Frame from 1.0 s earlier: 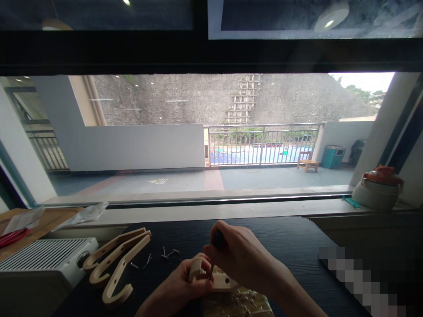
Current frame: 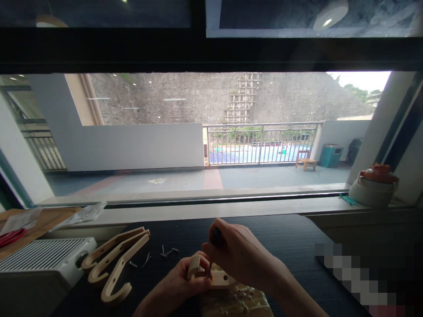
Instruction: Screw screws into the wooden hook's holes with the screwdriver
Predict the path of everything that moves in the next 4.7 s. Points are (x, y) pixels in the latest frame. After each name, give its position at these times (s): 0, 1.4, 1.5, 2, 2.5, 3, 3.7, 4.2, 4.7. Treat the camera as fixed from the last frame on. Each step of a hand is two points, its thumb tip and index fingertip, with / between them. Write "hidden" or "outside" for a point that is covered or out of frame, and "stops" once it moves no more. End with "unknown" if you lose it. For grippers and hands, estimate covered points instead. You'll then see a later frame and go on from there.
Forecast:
left hand: (213, 282)/(210, 280) (211, 287)/(211, 279) (211, 289)/(211, 278) stops

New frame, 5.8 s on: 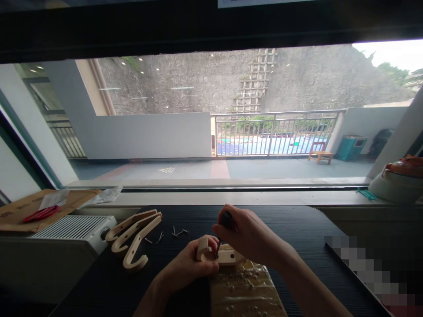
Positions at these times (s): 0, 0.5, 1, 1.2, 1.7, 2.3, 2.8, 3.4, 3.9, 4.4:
black-handled screwdriver: (223, 228) (220, 225) (215, 230) (216, 226) (216, 228) stops
left hand: (219, 269)/(218, 256) (220, 263)/(217, 257) (221, 263)/(217, 258) (221, 261)/(217, 257) (221, 260)/(218, 258) (220, 268)/(218, 260) stops
right hand: (217, 229)/(223, 229) (214, 226)/(214, 217) (221, 233)/(216, 231) (216, 229)/(215, 224) (212, 226)/(216, 229) (212, 230)/(217, 227) (210, 231)/(216, 225) (210, 232)/(212, 225) stops

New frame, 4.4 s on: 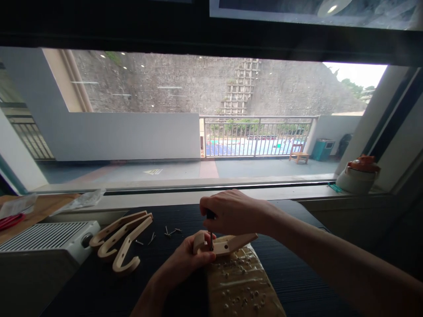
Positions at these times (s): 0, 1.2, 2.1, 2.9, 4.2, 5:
black-handled screwdriver: (211, 221) (210, 224) (209, 220) (243, 209) (247, 217) (232, 235)
left hand: (215, 254)/(217, 243) (216, 254)/(215, 245) (216, 254)/(215, 248) (207, 254)/(209, 239) (212, 256)/(214, 248) (216, 254)/(216, 245)
right hand: (207, 221)/(207, 218) (210, 226)/(211, 226) (204, 225)/(207, 222) (243, 213)/(239, 217) (246, 224)/(238, 220) (227, 237)/(230, 230)

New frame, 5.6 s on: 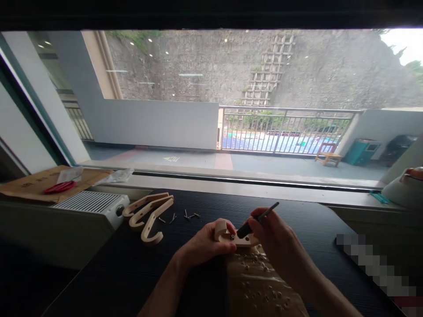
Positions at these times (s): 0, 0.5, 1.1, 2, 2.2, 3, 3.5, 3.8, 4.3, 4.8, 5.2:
black-handled screwdriver: (256, 221) (255, 210) (247, 218) (235, 212) (236, 213) (235, 212) (238, 206) (241, 206) stops
left hand: (235, 247)/(235, 234) (236, 248)/(234, 238) (237, 245)/(235, 235) (237, 246)/(233, 235) (237, 247)/(236, 235) (237, 240)/(234, 240) stops
right hand: (252, 219)/(252, 215) (265, 215)/(254, 211) (245, 226)/(246, 227) (244, 222)/(239, 221) (235, 221)/(238, 219) (233, 215)/(229, 210) (237, 209)/(230, 200) (239, 208)/(234, 202) stops

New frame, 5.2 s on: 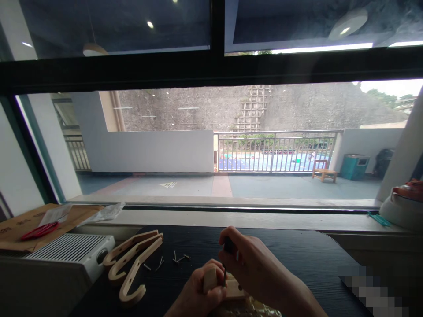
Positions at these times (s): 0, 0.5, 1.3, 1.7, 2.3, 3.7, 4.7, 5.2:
left hand: (225, 291)/(223, 290) (226, 290)/(227, 288) (225, 290)/(224, 290) (223, 315)/(227, 277) outside/(228, 260) (220, 301)/(225, 278) outside/(226, 282) (226, 310)/(228, 278)

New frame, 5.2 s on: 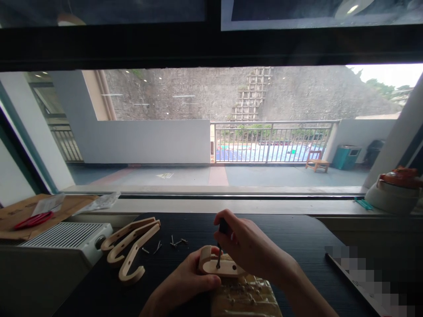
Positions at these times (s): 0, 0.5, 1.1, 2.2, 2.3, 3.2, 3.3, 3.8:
left hand: (220, 285)/(222, 258) (222, 271)/(219, 265) (221, 272)/(222, 268) (220, 268)/(222, 272) (221, 270)/(222, 270) (220, 278)/(220, 268) stops
right hand: (220, 236)/(216, 229) (221, 237)/(216, 229) (216, 239)/(208, 221) (218, 236)/(211, 219) (219, 238)/(211, 220) (219, 234)/(215, 221) (219, 239)/(214, 225) (219, 238)/(219, 231)

